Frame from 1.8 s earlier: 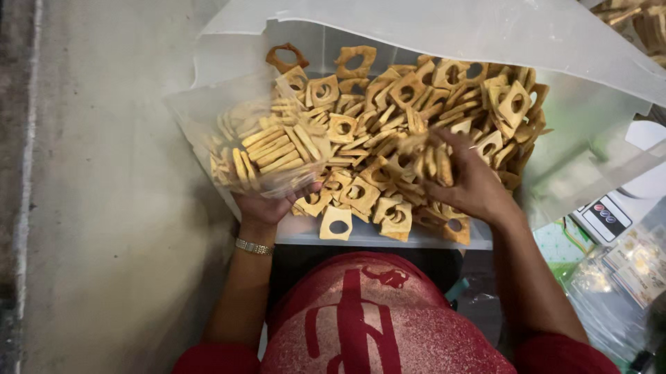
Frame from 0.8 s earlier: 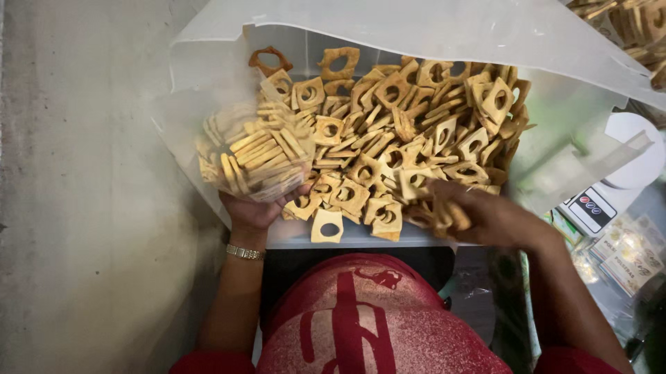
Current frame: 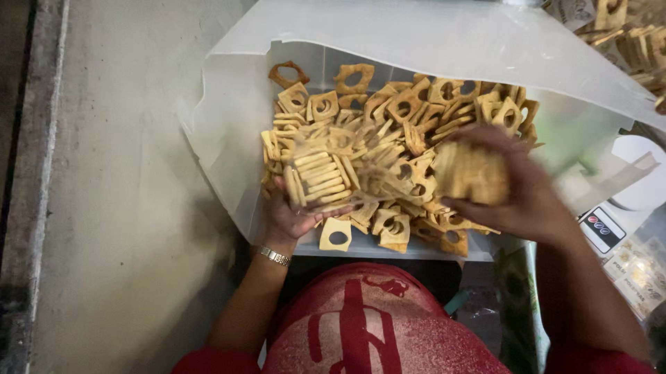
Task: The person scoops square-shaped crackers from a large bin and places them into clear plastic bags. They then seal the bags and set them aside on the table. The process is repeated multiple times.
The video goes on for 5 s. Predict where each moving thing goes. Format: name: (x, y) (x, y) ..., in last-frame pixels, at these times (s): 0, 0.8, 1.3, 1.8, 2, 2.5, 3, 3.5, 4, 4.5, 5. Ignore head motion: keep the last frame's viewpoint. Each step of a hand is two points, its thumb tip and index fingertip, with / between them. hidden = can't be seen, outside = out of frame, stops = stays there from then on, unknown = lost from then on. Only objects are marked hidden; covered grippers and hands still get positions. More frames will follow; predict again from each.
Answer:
clear plastic bag of crackers: (331, 175) (350, 194) (354, 200) (353, 193) (350, 180) (350, 174) (362, 190) (365, 197) (363, 198) (363, 197) (351, 191)
stack of square crackers: (472, 172) (350, 198) (350, 207) (356, 195) (352, 181) (353, 172) (362, 190) (352, 198) (349, 201) (348, 199) (351, 193)
left hand: (273, 177)/(320, 163) (305, 195)/(329, 164) (315, 202)/(331, 166) (297, 194)/(334, 177) (288, 187)/(326, 166) (293, 179)/(343, 164) (314, 180)/(353, 163) (317, 179)/(352, 174) (314, 182)/(352, 168) (320, 184)/(350, 172) (302, 182)/(335, 170)
right hand: (448, 206)/(450, 145) (359, 228)/(332, 172) (357, 236)/(341, 184) (387, 210)/(359, 174) (421, 123)/(412, 120) (454, 173)/(429, 172) (389, 213)/(356, 183) (354, 234)/(340, 176) (367, 229)/(337, 177) (349, 235)/(331, 180) (408, 205)/(378, 158)

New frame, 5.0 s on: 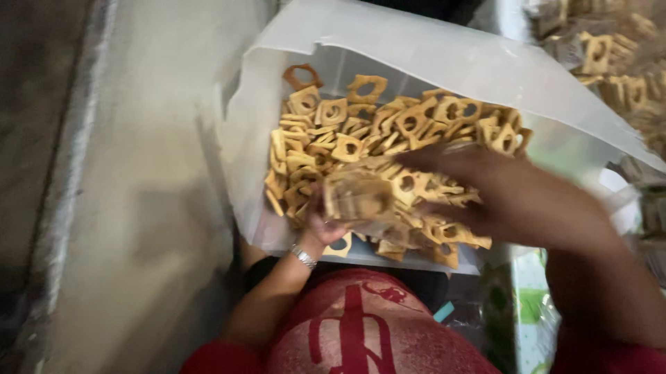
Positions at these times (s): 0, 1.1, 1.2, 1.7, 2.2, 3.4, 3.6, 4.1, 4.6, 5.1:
clear plastic bag of crackers: (364, 195) (349, 181) (348, 181) (343, 171) (309, 165) (325, 162) (332, 164) (317, 156) stops
stack of square crackers: (364, 197) (352, 188) (352, 188) (348, 178) (318, 171) (332, 168) (339, 168) (317, 161) stops
left hand: (316, 182)/(350, 174) (293, 174)/(340, 160) (294, 172)/(339, 160) (289, 170)/(328, 154) (266, 165)/(304, 144) (277, 159)/(313, 146) (277, 158)/(310, 152) (273, 164)/(324, 151) stops
right hand: (438, 216)/(408, 167) (539, 152)/(552, 143) (562, 158)/(551, 142) (542, 147)/(522, 134) (392, 112)/(414, 87) (458, 98)/(481, 72) (441, 72)/(459, 50) (458, 135)/(477, 113) (421, 176)/(433, 149) (450, 188)/(454, 185)

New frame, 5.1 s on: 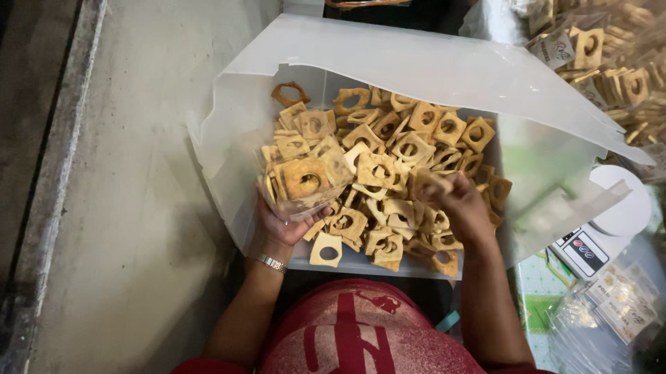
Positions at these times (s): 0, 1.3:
right hand: (430, 192)/(435, 188) (311, 202)/(280, 175)

